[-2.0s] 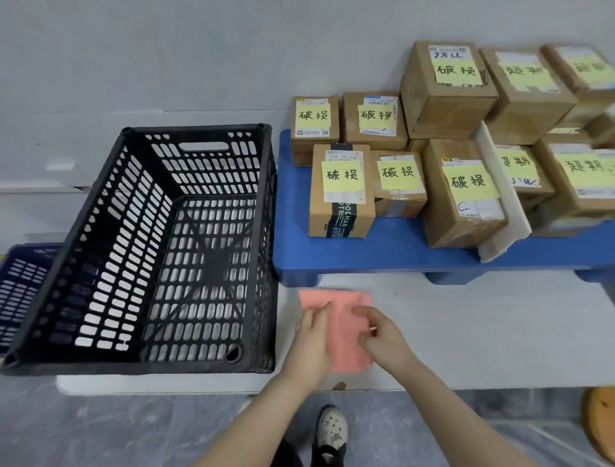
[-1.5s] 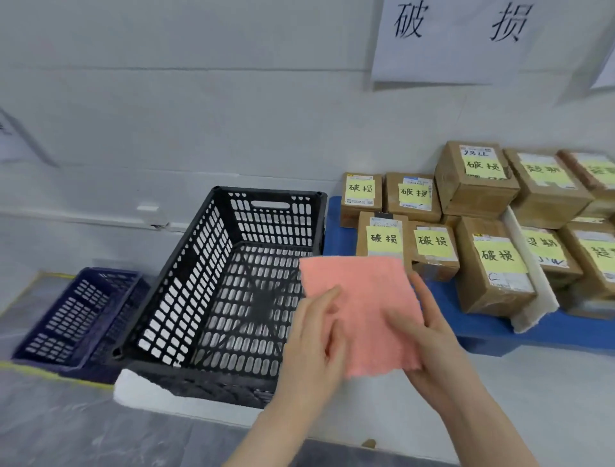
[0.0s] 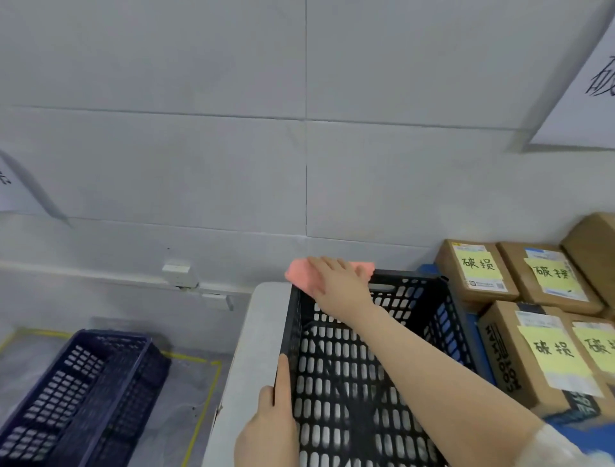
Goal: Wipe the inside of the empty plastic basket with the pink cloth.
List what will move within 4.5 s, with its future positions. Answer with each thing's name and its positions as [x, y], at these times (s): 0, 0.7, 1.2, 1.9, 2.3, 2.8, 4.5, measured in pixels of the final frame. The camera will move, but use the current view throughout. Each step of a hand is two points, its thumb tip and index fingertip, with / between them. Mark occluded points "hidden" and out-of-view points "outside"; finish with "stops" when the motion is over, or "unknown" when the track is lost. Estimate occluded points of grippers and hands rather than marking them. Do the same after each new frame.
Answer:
pink cloth: [322, 274] [419, 279] [336, 272] [444, 291] [488, 425] outside hidden
left hand: [279, 425]/[286, 362] [281, 415]/[281, 342] [300, 435]/[285, 351] [287, 403]/[275, 348] [282, 413]/[276, 353] [284, 409]/[280, 352] unknown
right hand: [316, 287]/[313, 260] [438, 291]/[433, 291] [344, 279]/[331, 268] [451, 316]/[464, 326] outside/[473, 441] outside unknown

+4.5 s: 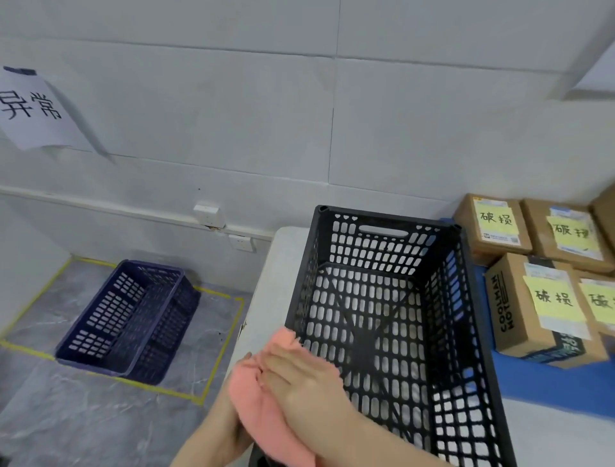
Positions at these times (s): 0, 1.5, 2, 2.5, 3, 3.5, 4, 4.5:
pink cloth: hidden [435, 244] [453, 285] [471, 386] outside outside outside [239, 434]

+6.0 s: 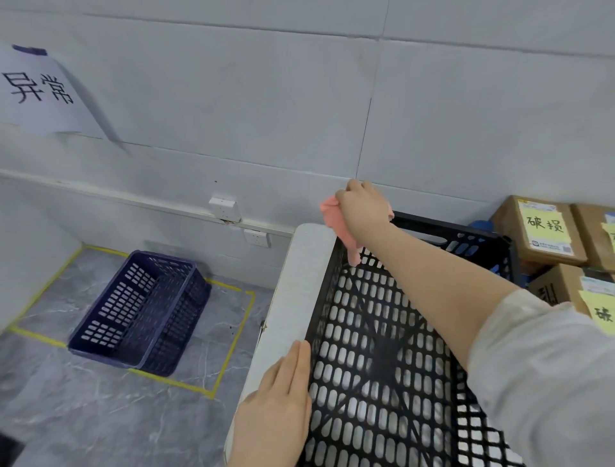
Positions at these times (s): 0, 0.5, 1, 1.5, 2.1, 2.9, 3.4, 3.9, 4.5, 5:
pink cloth: [342, 221] [436, 190] [430, 186] [371, 223] [356, 271] [387, 283] [442, 231] [393, 282] [420, 263] [423, 263]
left hand: [304, 394]/[308, 357] [322, 354]/[327, 296] [307, 360]/[319, 306] [313, 299]/[325, 255] [314, 294]/[326, 250] [318, 299]/[330, 245] [316, 296]/[327, 246] [319, 296]/[326, 244] [324, 295]/[332, 245] [323, 314]/[338, 278]
right hand: [351, 215]/[346, 202] [467, 175]/[457, 177] [444, 177]/[466, 152] [361, 249]/[353, 215] [355, 272]/[352, 257] [372, 302]/[367, 269] [419, 253]/[424, 209] [382, 298]/[371, 270] [407, 280]/[397, 256] [434, 266]/[434, 247]

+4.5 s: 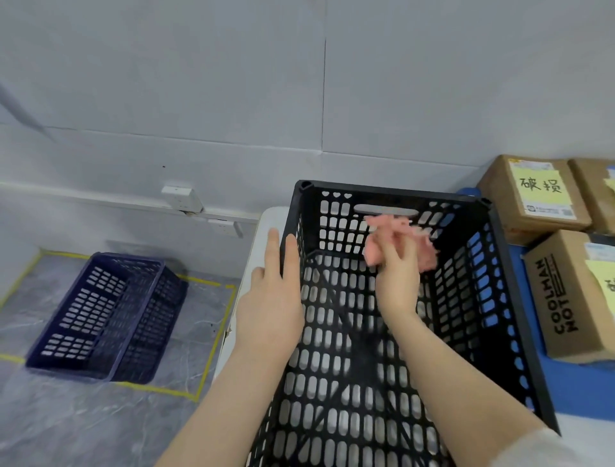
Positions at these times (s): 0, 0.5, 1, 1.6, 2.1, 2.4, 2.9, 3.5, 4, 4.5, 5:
pink cloth: [400, 242] [402, 242] [422, 227] [460, 211] [439, 233] [419, 265] [406, 323] [340, 182] [331, 258] [372, 189] [392, 221]
left hand: [282, 293]/[286, 230] [284, 315]/[301, 270] [289, 297]/[308, 258] [290, 297]/[307, 259] [286, 299]/[306, 262] [287, 296]/[306, 260] [289, 297]/[307, 265] [284, 299]/[308, 265] [285, 316]/[309, 277] [288, 300]/[311, 261] [276, 330]/[303, 292]
right hand: [386, 264]/[373, 237] [415, 245]/[414, 223] [410, 245]/[403, 217] [447, 234]/[454, 200] [418, 258]/[422, 233] [407, 280]/[415, 257] [386, 314]/[388, 314] [332, 217]/[320, 177] [322, 278]/[310, 247] [364, 229]/[351, 187] [417, 234]/[410, 211]

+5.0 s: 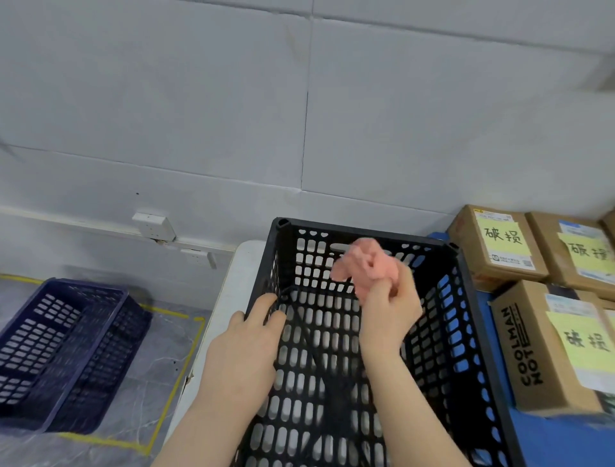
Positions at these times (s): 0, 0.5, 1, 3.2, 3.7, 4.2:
pink cloth: [366, 267] [364, 300] [404, 280] [485, 351] [416, 456] outside
left hand: [242, 381]/[274, 338] [258, 345]/[282, 310] [254, 350]/[278, 319] [256, 341]/[279, 313] [257, 340]/[274, 317] [258, 368]/[289, 332]
right hand: [390, 280]/[383, 258] [355, 324]/[341, 299] [384, 308]/[400, 271] [434, 371]/[447, 379] outside/[369, 426] outside

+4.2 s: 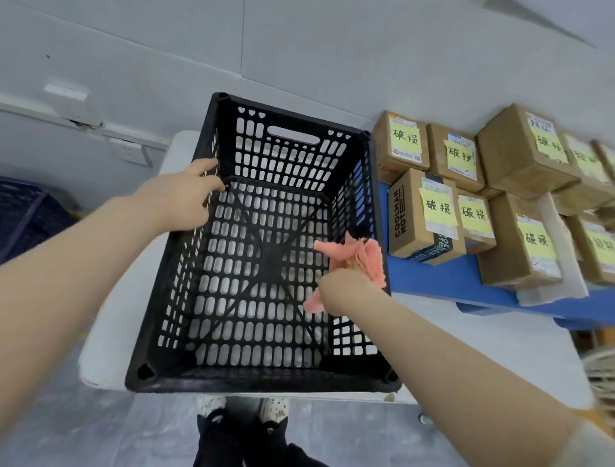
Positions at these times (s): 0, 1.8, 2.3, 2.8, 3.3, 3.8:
pink cloth: [351, 268] [313, 359] [376, 125] [328, 198] [344, 188] [340, 154]
left hand: [196, 203]/[223, 183] [204, 214]/[222, 195] [207, 216]/[223, 195] [201, 218]/[222, 199] [202, 216]/[223, 197] [206, 214]/[223, 196]
right hand: [286, 298]/[306, 299] [298, 363]/[310, 367] [361, 115]/[358, 101] [304, 214]/[306, 199] [330, 197]/[324, 181] [330, 174]/[338, 129]

